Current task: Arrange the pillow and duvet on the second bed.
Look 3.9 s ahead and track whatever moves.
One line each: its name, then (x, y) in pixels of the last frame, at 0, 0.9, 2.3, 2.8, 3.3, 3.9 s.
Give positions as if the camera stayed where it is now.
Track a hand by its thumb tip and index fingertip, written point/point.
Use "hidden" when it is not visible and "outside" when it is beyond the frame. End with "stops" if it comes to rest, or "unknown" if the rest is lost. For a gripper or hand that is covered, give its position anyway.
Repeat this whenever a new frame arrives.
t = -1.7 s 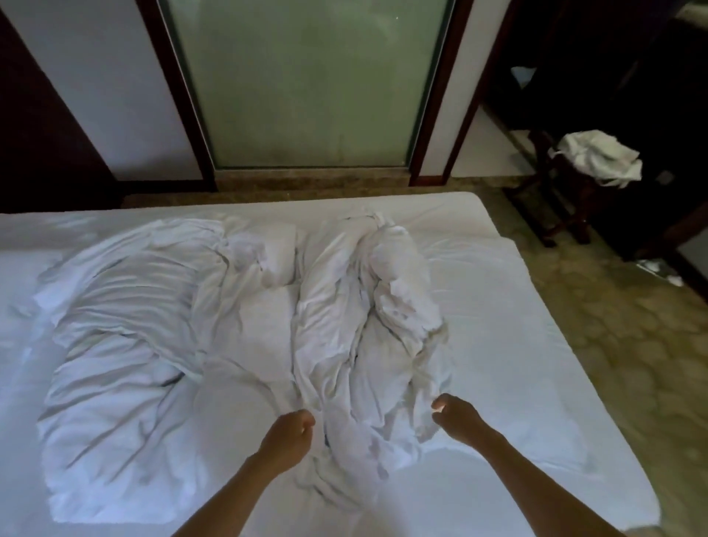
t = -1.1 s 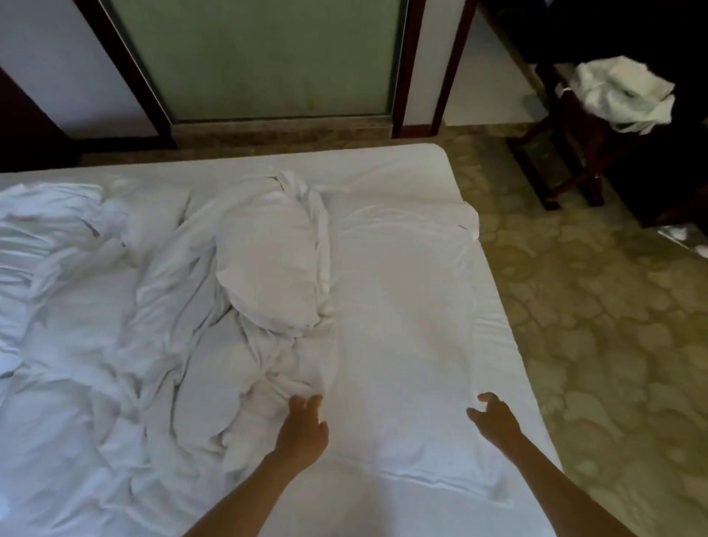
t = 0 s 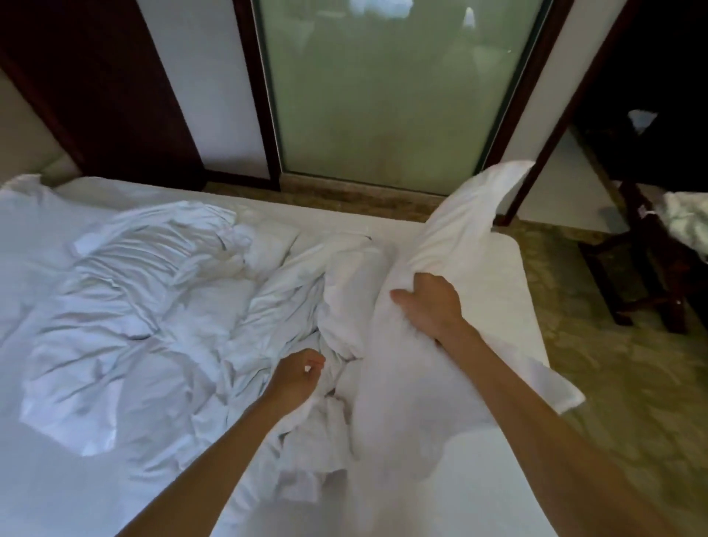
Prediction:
white pillow: (431, 354) (256, 368) outside outside stops
left hand: (314, 368)/(324, 365) (119, 392)/(124, 395) outside outside outside (52, 318)/(39, 289)
right hand: (395, 283)/(408, 285) (256, 358)/(260, 350) outside outside/(25, 356) outside (118, 388)/(133, 380)

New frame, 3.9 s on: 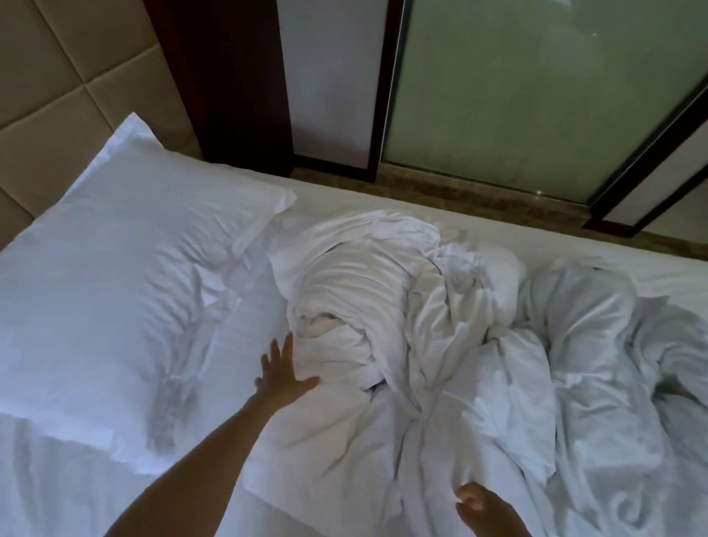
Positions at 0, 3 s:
white duvet: (470, 376) (370, 358)
left hand: (320, 375)/(287, 332) (191, 512)/(177, 486)
right hand: (456, 493)/(450, 473) (390, 326)/(399, 329)

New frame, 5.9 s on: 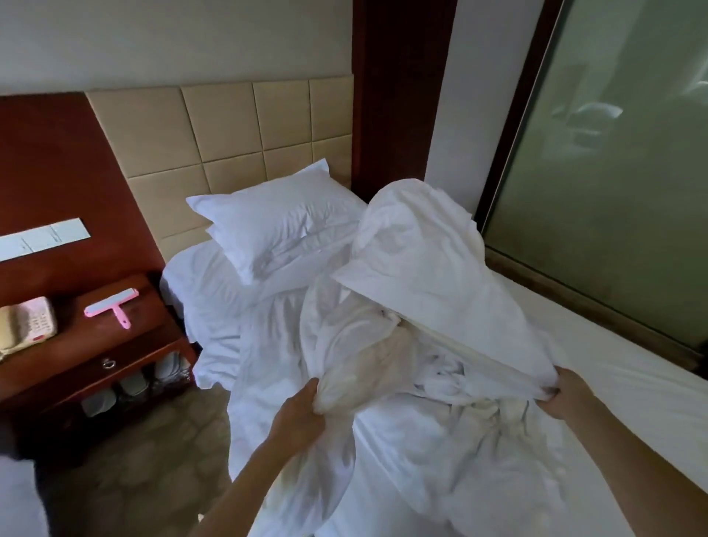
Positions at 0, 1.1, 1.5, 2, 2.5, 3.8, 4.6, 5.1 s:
white duvet: (409, 349) (490, 452) (486, 482) outside (493, 498) stops
left hand: (317, 414)/(325, 386) outside outside outside outside outside (238, 487)/(246, 479) (322, 451)/(315, 396)
right hand: (521, 389)/(541, 381) outside outside outside outside outside (421, 430)/(430, 414) (409, 394)/(426, 371)

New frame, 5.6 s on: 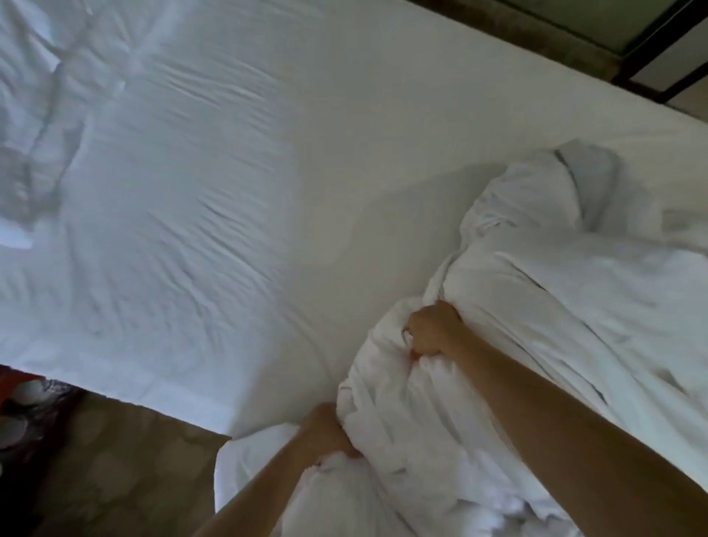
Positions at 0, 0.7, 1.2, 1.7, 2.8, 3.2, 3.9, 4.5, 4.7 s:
white duvet: (520, 365) outside (446, 140) (383, 228) (451, 309) (409, 341) outside outside outside

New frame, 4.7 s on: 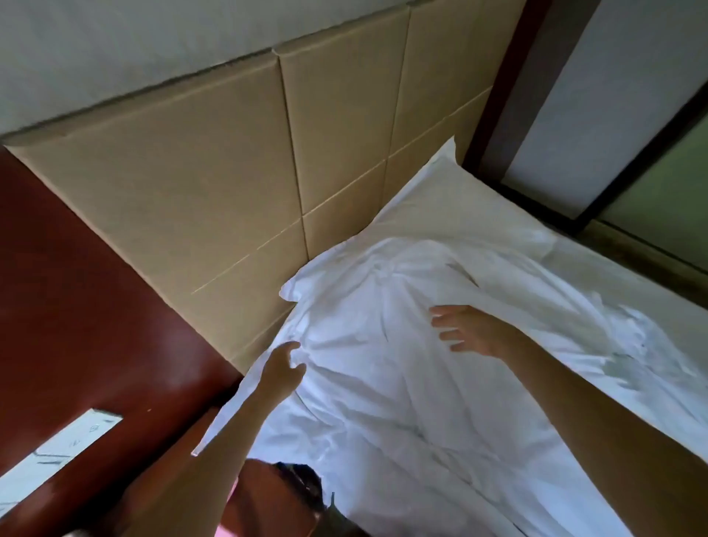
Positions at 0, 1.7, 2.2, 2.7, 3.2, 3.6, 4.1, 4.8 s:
white duvet: (465, 399) outside outside outside outside outside outside (568, 406)
left hand: (301, 366)/(298, 346) (307, 498)/(304, 496) unknown

